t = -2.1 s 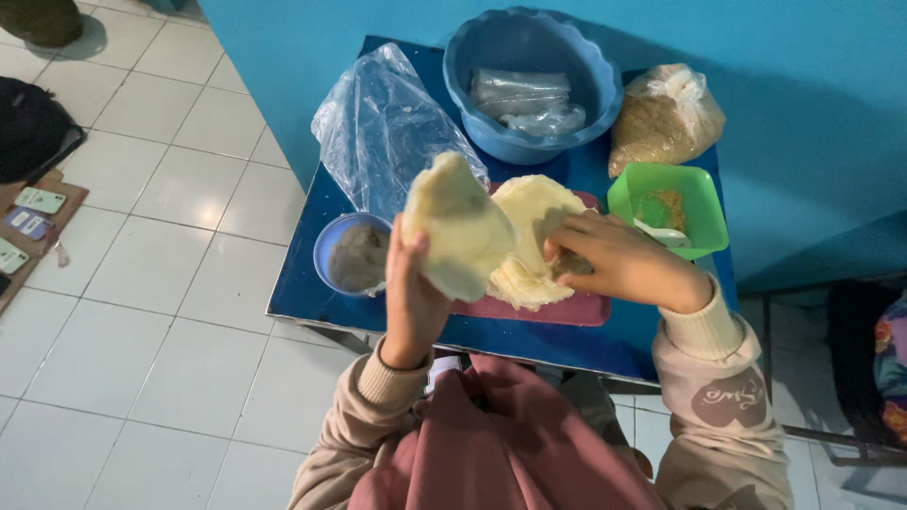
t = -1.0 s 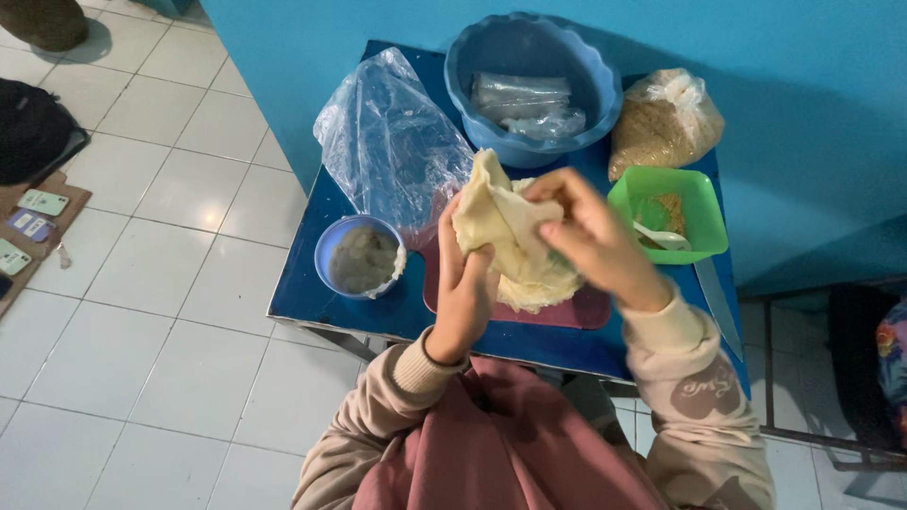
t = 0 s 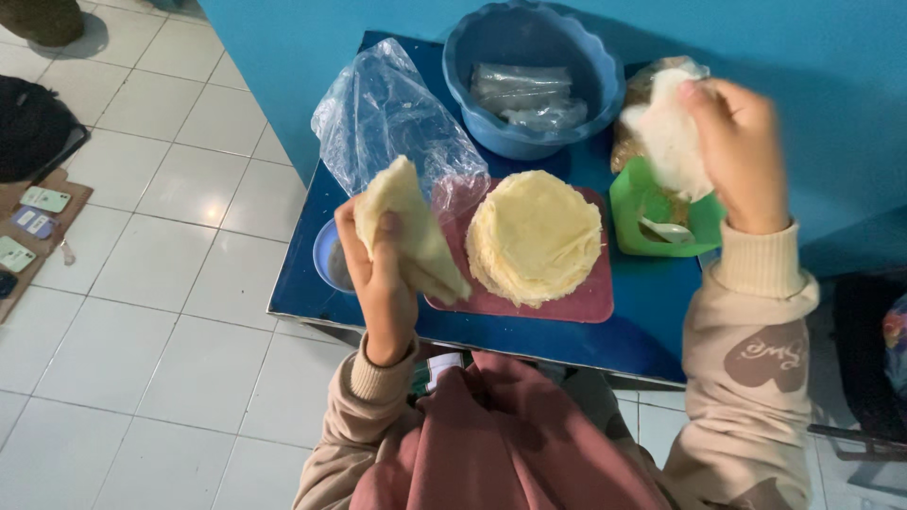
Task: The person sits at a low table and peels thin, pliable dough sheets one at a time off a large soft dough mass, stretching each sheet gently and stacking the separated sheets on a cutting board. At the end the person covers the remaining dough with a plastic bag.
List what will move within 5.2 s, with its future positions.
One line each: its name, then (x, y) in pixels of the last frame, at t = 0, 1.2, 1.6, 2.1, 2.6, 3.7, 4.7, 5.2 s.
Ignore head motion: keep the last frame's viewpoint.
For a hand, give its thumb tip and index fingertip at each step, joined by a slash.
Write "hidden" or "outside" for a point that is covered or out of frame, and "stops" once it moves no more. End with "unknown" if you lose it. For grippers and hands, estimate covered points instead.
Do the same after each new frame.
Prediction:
bunch of pale dough sheets: (407, 229) (461, 196) (461, 207) (467, 204) (470, 209) (475, 237) (476, 327) (475, 330)
thin round dough sheet: (672, 135) (536, 234) (536, 234) (536, 234) (536, 234) hidden hidden hidden
thin round dough sheet: hidden hidden hidden (521, 241) (509, 206) (507, 198) (640, 143) (532, 222)
left hand: (383, 218)/(380, 197) (456, 238)/(439, 188) (501, 249)/(451, 191) (486, 252)/(453, 189) (487, 248)/(459, 195) (476, 242)/(462, 225) (459, 298)/(495, 229) (485, 291)/(494, 252)
right hand: (685, 93)/(676, 107) (508, 249)/(513, 227) (517, 239)/(510, 242) (526, 217)/(524, 221) (546, 197)/(535, 203) (530, 183)/(530, 189) (685, 95)/(667, 102) (514, 225)/(516, 212)

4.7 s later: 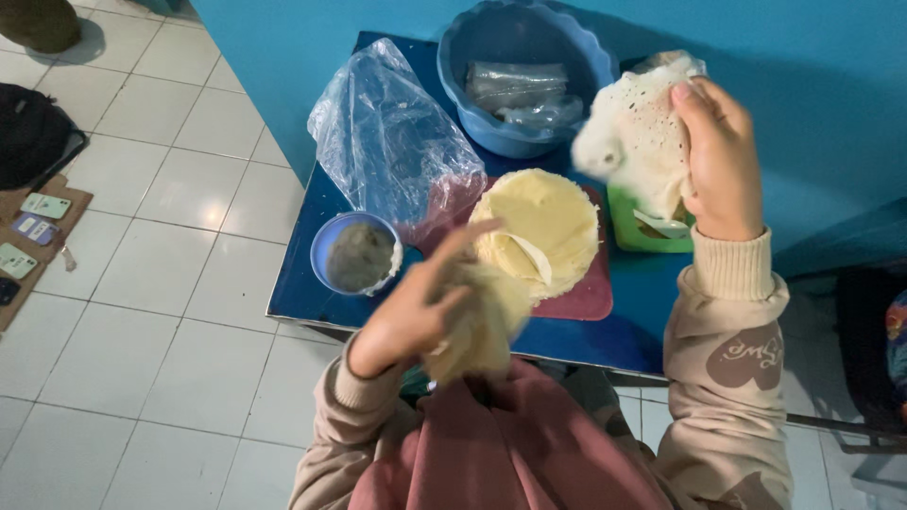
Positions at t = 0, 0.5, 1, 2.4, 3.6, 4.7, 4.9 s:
bunch of pale dough sheets: (476, 326) (475, 328) (472, 330) (465, 320) (505, 214) (512, 211) (492, 196)
thin round dough sheet: (638, 139) (532, 219) (531, 226) (534, 231) (546, 230) stops
thin round dough sheet: hidden hidden hidden hidden hidden (576, 185) (603, 178)
left hand: (459, 298)/(493, 228) (485, 290)/(494, 250) (477, 291)/(486, 238) (467, 282)/(482, 227) (485, 219)/(484, 165) (498, 221)/(499, 165) (478, 226)/(490, 172)
right hand: (682, 89)/(664, 97) (512, 223)/(515, 210) (514, 246)/(519, 228) (570, 193)/(581, 186) (495, 266)/(487, 208) (604, 162)/(583, 155) (623, 140)/(618, 149)

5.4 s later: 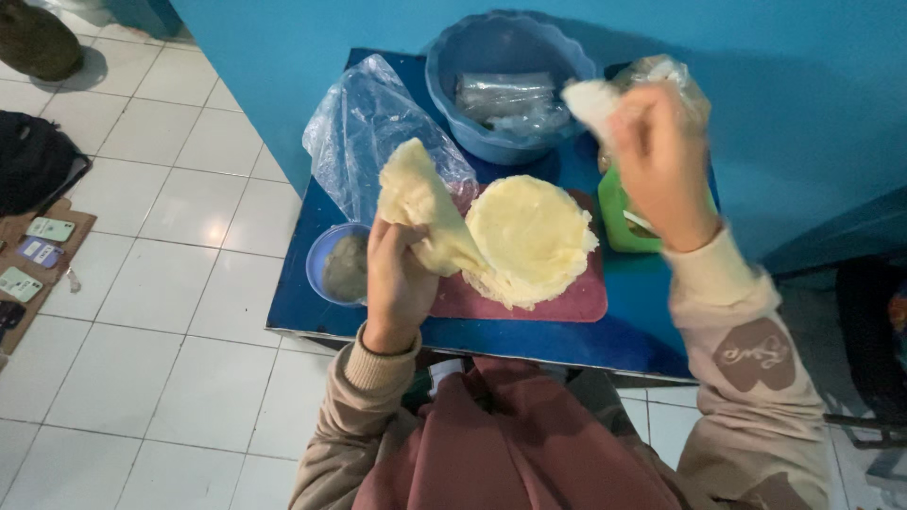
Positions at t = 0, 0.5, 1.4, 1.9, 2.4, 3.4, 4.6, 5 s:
bunch of pale dough sheets: (425, 210) (409, 218) (486, 204) (510, 198) (501, 212) (465, 209) (429, 232) (465, 199)
thin round dough sheet: (595, 111) (518, 235) (522, 259) (522, 259) hidden hidden hidden hidden
thin round dough sheet: hidden hidden hidden hidden (541, 228) (564, 183) (517, 236) (528, 251)
left hand: (417, 229)/(419, 183) (401, 236)/(401, 192) (462, 208)/(467, 188) (499, 225)/(493, 182) (506, 233)/(484, 185) (422, 227)/(418, 204) (416, 222)/(416, 200) (447, 213)/(443, 188)
right hand: (602, 131)/(612, 132) (541, 271)/(530, 254) (526, 251)/(523, 187) (555, 207)/(552, 203) (551, 192)/(544, 196) (599, 155)/(584, 134) (548, 248)/(539, 234) (514, 264)/(501, 199)

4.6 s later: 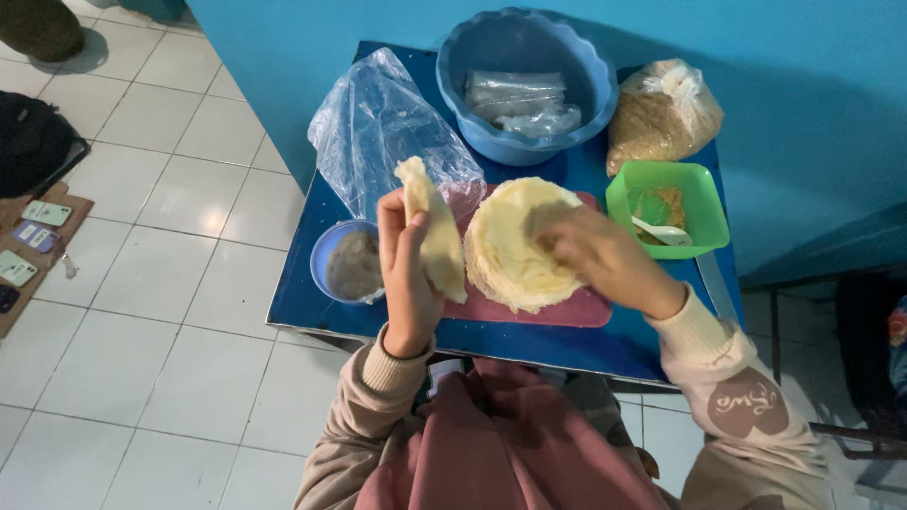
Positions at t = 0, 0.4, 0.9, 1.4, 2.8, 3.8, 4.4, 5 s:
bunch of pale dough sheets: (432, 229) (470, 198) (490, 194) (509, 210) (495, 197) (485, 216) (410, 227) (426, 228)
thin round dough sheet: (524, 238) (537, 252) (537, 252) (537, 252) (537, 252) (537, 252) (537, 252) hidden
thin round dough sheet: hidden hidden hidden (543, 224) (545, 182) (548, 195) (616, 168) (523, 236)
left hand: (419, 219)/(420, 197) (451, 212)/(449, 186) (518, 252)/(491, 199) (523, 234)/(505, 193) (474, 200)/(478, 194) (458, 219)/(469, 190) (382, 218)/(403, 178) (399, 212)/(405, 177)
right hand: (551, 250)/(543, 235) (517, 265)/(506, 199) (531, 238)/(534, 227) (569, 189)/(557, 198) (562, 188)/(552, 173) (558, 176)/(568, 175) (635, 125)/(617, 122) (521, 256)/(517, 229)

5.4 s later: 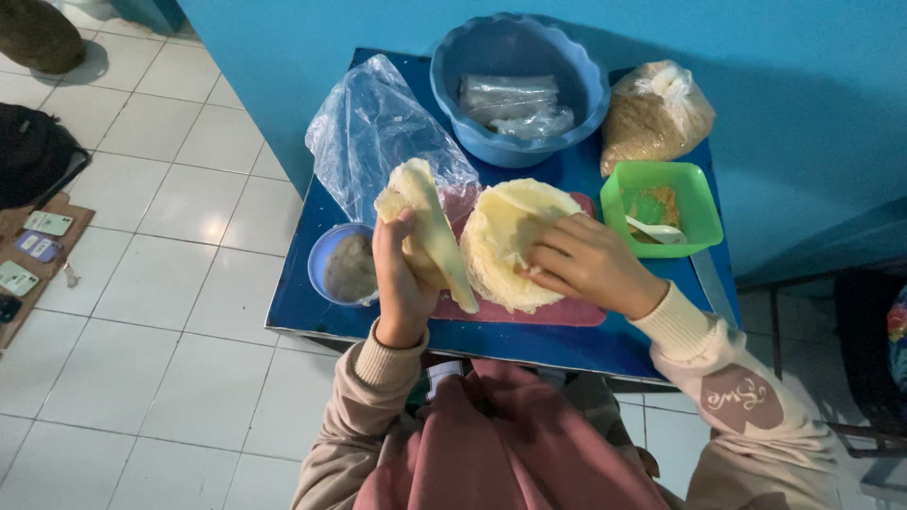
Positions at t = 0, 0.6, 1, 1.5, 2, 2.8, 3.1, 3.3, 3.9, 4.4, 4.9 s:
bunch of pale dough sheets: (428, 231) (431, 233) (432, 234) (432, 234) (432, 236) (474, 176) (492, 176) (495, 175) (516, 159) (527, 188) (524, 216)
thin round dough sheet: (522, 238) (526, 242) (526, 243) (525, 242) (526, 239) (527, 257) stops
left hand: (400, 215)/(408, 181) (411, 215)/(417, 187) (413, 216)/(421, 188) (411, 218)/(422, 190) (411, 220)/(420, 192) (442, 196)/(447, 183) (462, 193)/(461, 178) (469, 197)/(464, 172) (555, 220)/(516, 160) (506, 182)/(517, 172) (500, 195)/(502, 196)
right hand: (528, 275)/(535, 258) (561, 206)/(570, 200) (560, 205)/(568, 192) (561, 205)/(569, 198) (568, 208)/(577, 194) (522, 261)/(508, 234) (504, 284)/(492, 249) (505, 285)/(495, 250) (566, 189)/(565, 182) (607, 153)/(589, 155) (585, 154)/(580, 156)

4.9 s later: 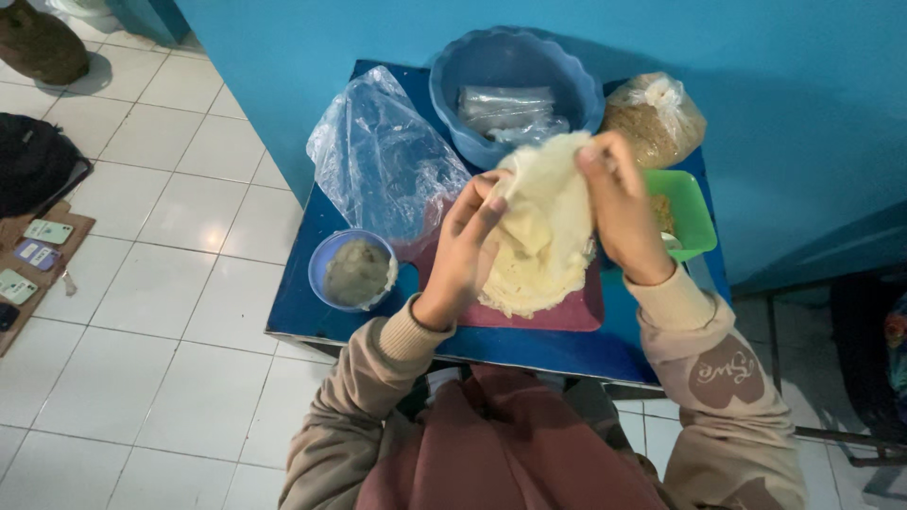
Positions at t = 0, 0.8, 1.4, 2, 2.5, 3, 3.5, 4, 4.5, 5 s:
bunch of pale dough sheets: (522, 224) (515, 232) (537, 235) (472, 221) (448, 184) (451, 193) (454, 194) (461, 191) (520, 222) (533, 229)
thin round dough sheet: (556, 191) (568, 217) (576, 175) (648, 155) (527, 235) (527, 242) (526, 256) stops
left hand: (498, 203)/(500, 204) (502, 191)/(514, 180) (533, 218)/(530, 195) (466, 203)/(483, 189) (435, 187)/(437, 154) (441, 188)/(444, 157) (444, 191)/(449, 160) (450, 192)/(453, 159) (500, 214)/(508, 183) (506, 226)/(509, 190)
right hand: (581, 163)/(576, 165) (583, 171)/(565, 170) (607, 144)/(591, 151) (686, 89)/(658, 93) (530, 246)/(520, 230) (519, 277)/(513, 248) (515, 277)/(527, 266) (507, 265)/(502, 234) (560, 216)/(543, 191) (576, 179)/(573, 175)

